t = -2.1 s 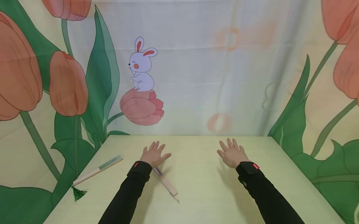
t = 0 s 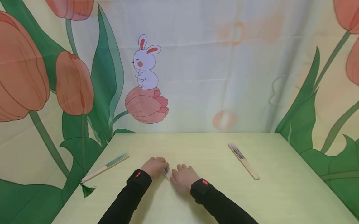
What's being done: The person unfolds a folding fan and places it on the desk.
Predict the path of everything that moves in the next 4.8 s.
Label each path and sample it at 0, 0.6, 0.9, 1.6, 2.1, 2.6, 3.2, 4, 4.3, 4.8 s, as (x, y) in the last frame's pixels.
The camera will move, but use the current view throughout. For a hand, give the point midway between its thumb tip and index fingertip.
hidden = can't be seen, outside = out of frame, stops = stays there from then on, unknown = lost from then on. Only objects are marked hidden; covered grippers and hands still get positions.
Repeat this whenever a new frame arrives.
folding fan with red blossoms and purple-grey shading: (168, 175) (167, 176) (169, 174) (177, 168) (186, 144) (191, 129) (196, 132) (199, 134) (198, 133) (198, 129)
left hand: (164, 167) (165, 170) (166, 169) (173, 159) (172, 133) (191, 129) (195, 132) (199, 134) (199, 133) (196, 133)
right hand: (173, 174) (172, 177) (171, 175) (175, 168) (187, 146) (192, 134) (194, 134) (196, 139) (197, 139) (199, 137)

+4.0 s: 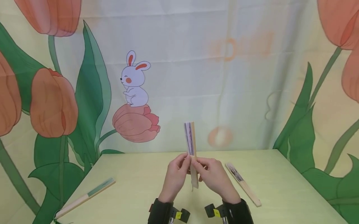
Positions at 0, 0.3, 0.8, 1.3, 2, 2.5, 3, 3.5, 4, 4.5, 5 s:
folding fan with red blossoms and purple-grey shading: (192, 154) (191, 154) (191, 149) (192, 146) (193, 145) (193, 144) (193, 142) (194, 140) (194, 139) (193, 137) (194, 134)
left hand: (192, 154) (192, 153) (189, 153) (187, 152) (186, 152) (185, 151) (182, 150) (182, 150) (180, 150) stops
right hand: (189, 160) (190, 160) (192, 158) (197, 155) (200, 151) (201, 149) (203, 152) (207, 152) (208, 152) (209, 150) (212, 149)

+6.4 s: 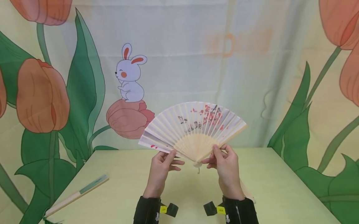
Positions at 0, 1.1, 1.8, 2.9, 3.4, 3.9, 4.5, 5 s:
folding fan with red blossoms and purple-grey shading: (194, 131) (200, 131) (210, 131) (199, 154) (190, 159) (181, 166) (179, 169) (179, 171)
left hand: (177, 149) (184, 154) (173, 151) (161, 159) (155, 165) (151, 180) (151, 184) (148, 181)
right hand: (212, 145) (219, 147) (227, 149) (217, 160) (206, 164) (200, 164) (205, 164) (210, 159)

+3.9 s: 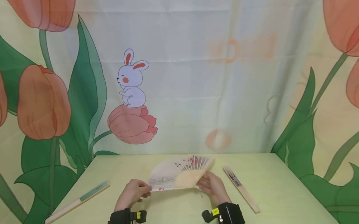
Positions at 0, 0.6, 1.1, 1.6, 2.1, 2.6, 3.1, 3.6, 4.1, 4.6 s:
folding fan with birds, butterfly and blossoms: (241, 189) (241, 189) (241, 189) (241, 189) (241, 189) (241, 189) (241, 189) (242, 188) (239, 187) (237, 181)
left hand: (152, 187) (152, 191) (149, 188) (153, 182) (162, 180) (177, 178) (197, 182) (210, 190) (217, 195) (222, 190)
right hand: (203, 170) (207, 170) (212, 165) (213, 164) (225, 163) (253, 167) (253, 179) (244, 190) (240, 195) (235, 186)

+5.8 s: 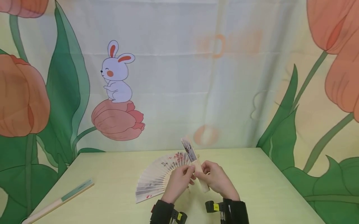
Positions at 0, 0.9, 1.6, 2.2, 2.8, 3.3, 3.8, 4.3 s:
folding fan with birds, butterfly and blossoms: (196, 164) (189, 160) (189, 158) (189, 157) (189, 157) (188, 154) (188, 151) (188, 150)
left hand: (195, 167) (188, 163) (188, 161) (189, 160) (188, 161) (186, 163) (183, 162) (182, 161)
right hand: (197, 171) (190, 162) (191, 160) (192, 159) (192, 159) (193, 158) (194, 157) (195, 156)

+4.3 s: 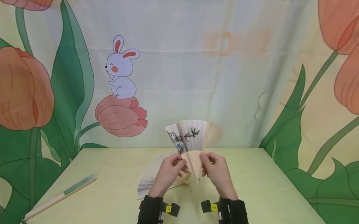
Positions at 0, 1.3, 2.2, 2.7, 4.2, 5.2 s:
folding fan with birds, butterfly and blossoms: (191, 148) (194, 145) (194, 142) (193, 141) (198, 138) (207, 134)
left hand: (186, 160) (186, 159) (184, 158) (183, 157) (176, 154) (173, 152)
right hand: (199, 155) (205, 153) (208, 151) (208, 151) (220, 149) (230, 149)

